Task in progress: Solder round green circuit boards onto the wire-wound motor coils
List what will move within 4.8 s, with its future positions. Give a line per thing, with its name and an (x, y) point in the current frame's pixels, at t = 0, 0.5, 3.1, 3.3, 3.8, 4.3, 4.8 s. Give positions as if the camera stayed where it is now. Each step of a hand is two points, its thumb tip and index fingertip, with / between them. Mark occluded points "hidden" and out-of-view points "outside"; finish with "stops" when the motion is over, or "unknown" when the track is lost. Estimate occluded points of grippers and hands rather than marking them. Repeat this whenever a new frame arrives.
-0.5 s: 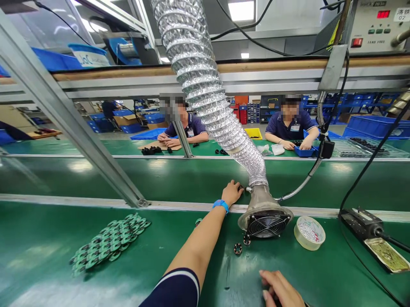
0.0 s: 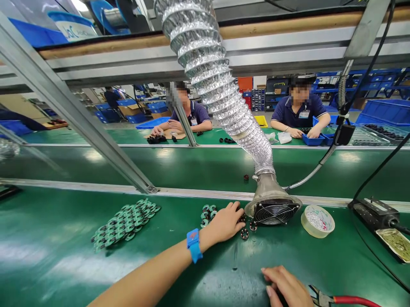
panel of round green circuit boards: (127, 222) (127, 222) (148, 220) (193, 234) (264, 292) outside (258, 297)
bunch of wire-wound motor coils: (243, 218) (235, 242) stops
left hand: (243, 224)/(245, 215) (248, 179)/(247, 175) (136, 217)/(133, 228) (175, 233)/(164, 246) (247, 278)/(245, 304) unknown

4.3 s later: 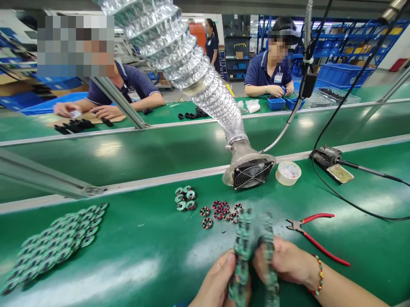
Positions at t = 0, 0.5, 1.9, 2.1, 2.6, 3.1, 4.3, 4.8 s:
panel of round green circuit boards: (253, 254) (250, 241) (248, 262) (247, 272) (243, 259) (247, 257) (250, 266) (246, 264)
right hand: (283, 262)/(275, 278) (241, 256)/(260, 264) (238, 275)/(241, 277) (243, 283)/(244, 292) (236, 281)/(248, 285) (257, 232)/(264, 239) (249, 235)/(251, 245) (254, 226)/(254, 240)

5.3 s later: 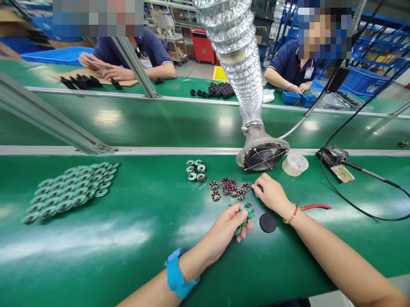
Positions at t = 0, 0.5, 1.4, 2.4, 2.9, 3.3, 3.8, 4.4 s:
panel of round green circuit boards: (245, 217) (248, 218) (247, 216) (255, 218) (253, 211) (249, 217) (250, 221) (266, 190)
left hand: (252, 210)/(247, 220) (254, 217)/(250, 222) (249, 226)/(247, 217) (250, 211)/(248, 224) (250, 207)/(248, 211) (254, 214)/(252, 217) (253, 210)/(249, 221) (267, 199)/(266, 194)
right hand: (254, 185)/(255, 189) (266, 184)/(262, 186) (275, 184)/(271, 186) (260, 201)/(255, 209) (260, 198)/(255, 205) (253, 209)/(254, 214) (265, 200)/(264, 212) (272, 185)/(273, 186)

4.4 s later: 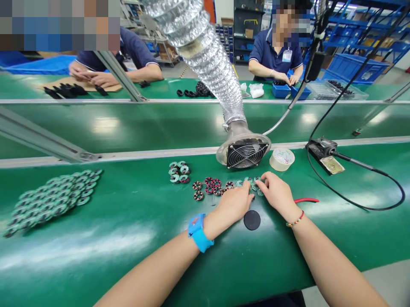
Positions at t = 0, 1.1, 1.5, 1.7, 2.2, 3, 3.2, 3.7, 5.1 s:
panel of round green circuit boards: (251, 188) (255, 181) (252, 174) (255, 176) (253, 179) (254, 184) (255, 184) (251, 181) (251, 181)
left hand: (252, 196)/(251, 192) (252, 177)/(249, 185) (251, 172)/(250, 179) (250, 175)/(250, 180) (253, 184)/(252, 182) (248, 191)/(251, 188) (248, 191)/(251, 187) (246, 192)/(250, 186) (252, 193)/(251, 196)
right hand: (257, 181)/(259, 183) (257, 182)/(256, 188) (271, 171)/(270, 181) (262, 178)/(258, 182) (260, 184)/(257, 186) (259, 185)/(258, 187) (261, 186)/(259, 184) (261, 188)/(258, 189) (255, 194)/(253, 190)

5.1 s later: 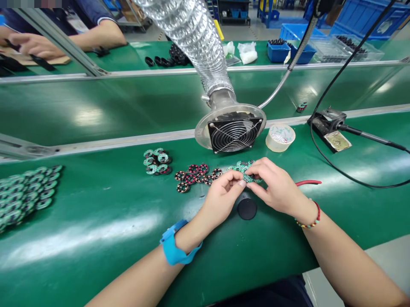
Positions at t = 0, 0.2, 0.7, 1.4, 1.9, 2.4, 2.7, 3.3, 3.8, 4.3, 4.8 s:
single round green circuit board: (248, 178) (248, 180) (247, 183) (248, 183) (247, 183) (243, 186) (243, 183) (245, 179) (240, 186) (224, 196) (225, 203)
left hand: (245, 181)/(245, 184) (246, 184)/(243, 186) (244, 188)/(239, 190) (248, 187)/(239, 188) (245, 186)/(238, 188) (240, 187)/(236, 191) (237, 188)/(235, 189) (174, 134)/(175, 138) (227, 182)/(226, 170) (226, 199)/(220, 201) (228, 205)/(222, 213)
right hand: (250, 182)/(246, 178) (249, 185)/(243, 176) (249, 186)/(243, 183) (247, 188)/(241, 180) (248, 186)/(242, 183) (246, 188)/(239, 186) (243, 187)/(238, 181) (245, 184)/(239, 174) (242, 192)/(234, 181) (235, 202)/(232, 204) (225, 205)/(231, 204)

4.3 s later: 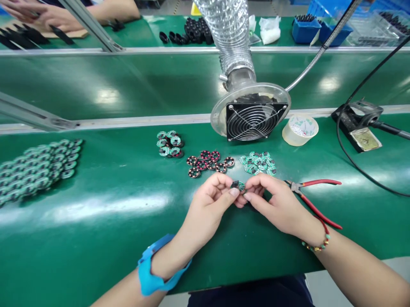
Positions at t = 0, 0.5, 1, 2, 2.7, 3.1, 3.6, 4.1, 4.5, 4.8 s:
single round green circuit board: (238, 186) (238, 193) (236, 198) (239, 201) (239, 202) (236, 194) (237, 196) (239, 198) (238, 197) (236, 194)
left hand: (240, 189)/(233, 191) (241, 196)/(235, 203) (235, 199)/(231, 209) (234, 202)/(233, 211) (235, 205)/(234, 214) (236, 197)/(231, 204) (235, 198)/(233, 206) (236, 201)/(236, 210) (238, 199)/(234, 207) (237, 198)/(231, 205)
right hand: (249, 194)/(246, 196) (240, 195)/(244, 195) (242, 200)/(244, 204) (247, 205)/(249, 208) (248, 203)/(250, 208) (246, 201)/(250, 210) (237, 202)/(245, 202) (243, 201)/(247, 202) (240, 200)/(247, 203) (236, 202)/(244, 203)

